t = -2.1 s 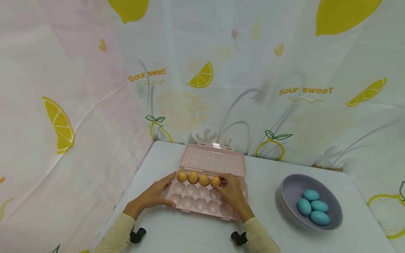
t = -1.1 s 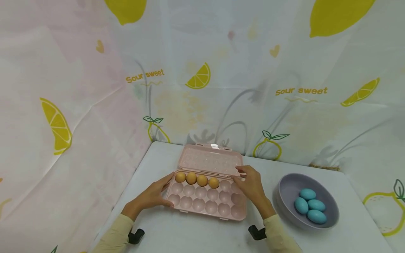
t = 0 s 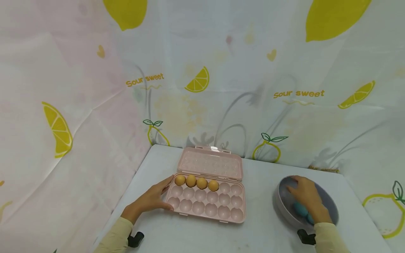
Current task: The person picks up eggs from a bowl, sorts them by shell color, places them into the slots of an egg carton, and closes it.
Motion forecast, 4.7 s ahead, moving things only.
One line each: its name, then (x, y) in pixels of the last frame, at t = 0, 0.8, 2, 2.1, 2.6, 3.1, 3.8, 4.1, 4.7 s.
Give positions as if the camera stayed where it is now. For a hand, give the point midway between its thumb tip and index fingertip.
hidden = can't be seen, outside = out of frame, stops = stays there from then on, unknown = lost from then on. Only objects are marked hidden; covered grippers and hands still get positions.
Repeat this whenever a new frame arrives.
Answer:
blue egg: hidden hidden (303, 193) (304, 191) (302, 183) (285, 169) (252, 164) (235, 165) (208, 171)
right hand: (287, 184) (300, 190) (301, 195) (302, 193) (298, 180) (280, 168) (247, 163) (231, 164) (203, 171)

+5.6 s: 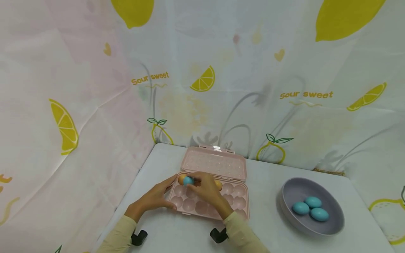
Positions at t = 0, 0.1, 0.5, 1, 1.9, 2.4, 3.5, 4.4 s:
blue egg: (188, 181) (186, 183) (182, 187) (180, 189) stops
right hand: (183, 181) (181, 182) (176, 186) (175, 188) (184, 186) (212, 179) (268, 182) (295, 205)

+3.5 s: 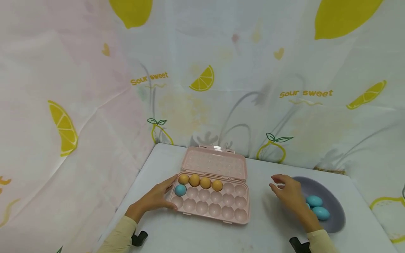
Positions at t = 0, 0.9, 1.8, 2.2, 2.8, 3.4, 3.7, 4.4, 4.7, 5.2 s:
blue egg: hidden (299, 207) (297, 203) (298, 204) (298, 203) (299, 203) (298, 202) (297, 192) (291, 185) (270, 179)
right hand: (268, 182) (296, 204) (295, 202) (295, 206) (296, 206) (295, 201) (293, 201) (293, 191) (286, 183) (267, 177)

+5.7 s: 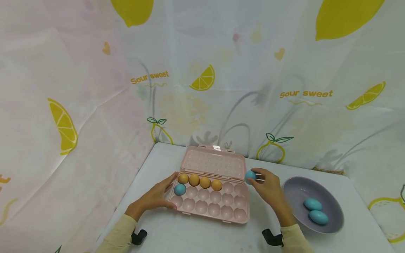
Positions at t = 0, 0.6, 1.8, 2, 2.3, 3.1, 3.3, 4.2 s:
blue egg: (250, 176) (227, 177) (195, 186) (194, 188) (192, 190) stops
right hand: (246, 176) (223, 177) (191, 187) (190, 188) (187, 191) (188, 191) (194, 188) (245, 179)

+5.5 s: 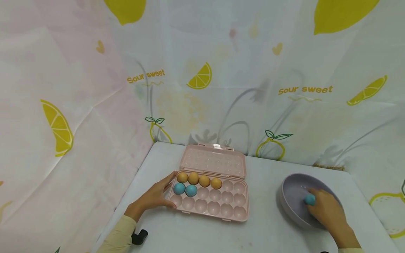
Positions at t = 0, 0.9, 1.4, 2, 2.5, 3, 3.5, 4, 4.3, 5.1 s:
blue egg: hidden (315, 210) (311, 208) (310, 205) (306, 197) (298, 184) (272, 173) (246, 174) (233, 176) (209, 185)
right hand: (306, 198) (315, 211) (309, 212) (308, 208) (304, 196) (294, 184) (268, 174) (241, 175) (228, 177) (204, 186)

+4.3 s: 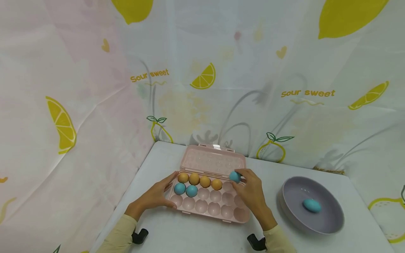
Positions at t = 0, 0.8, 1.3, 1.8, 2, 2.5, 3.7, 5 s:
blue egg: (235, 177) (210, 185) (205, 190) stops
right hand: (230, 178) (205, 187) (200, 191) (199, 192) (199, 192) (200, 192) (261, 173) (307, 204)

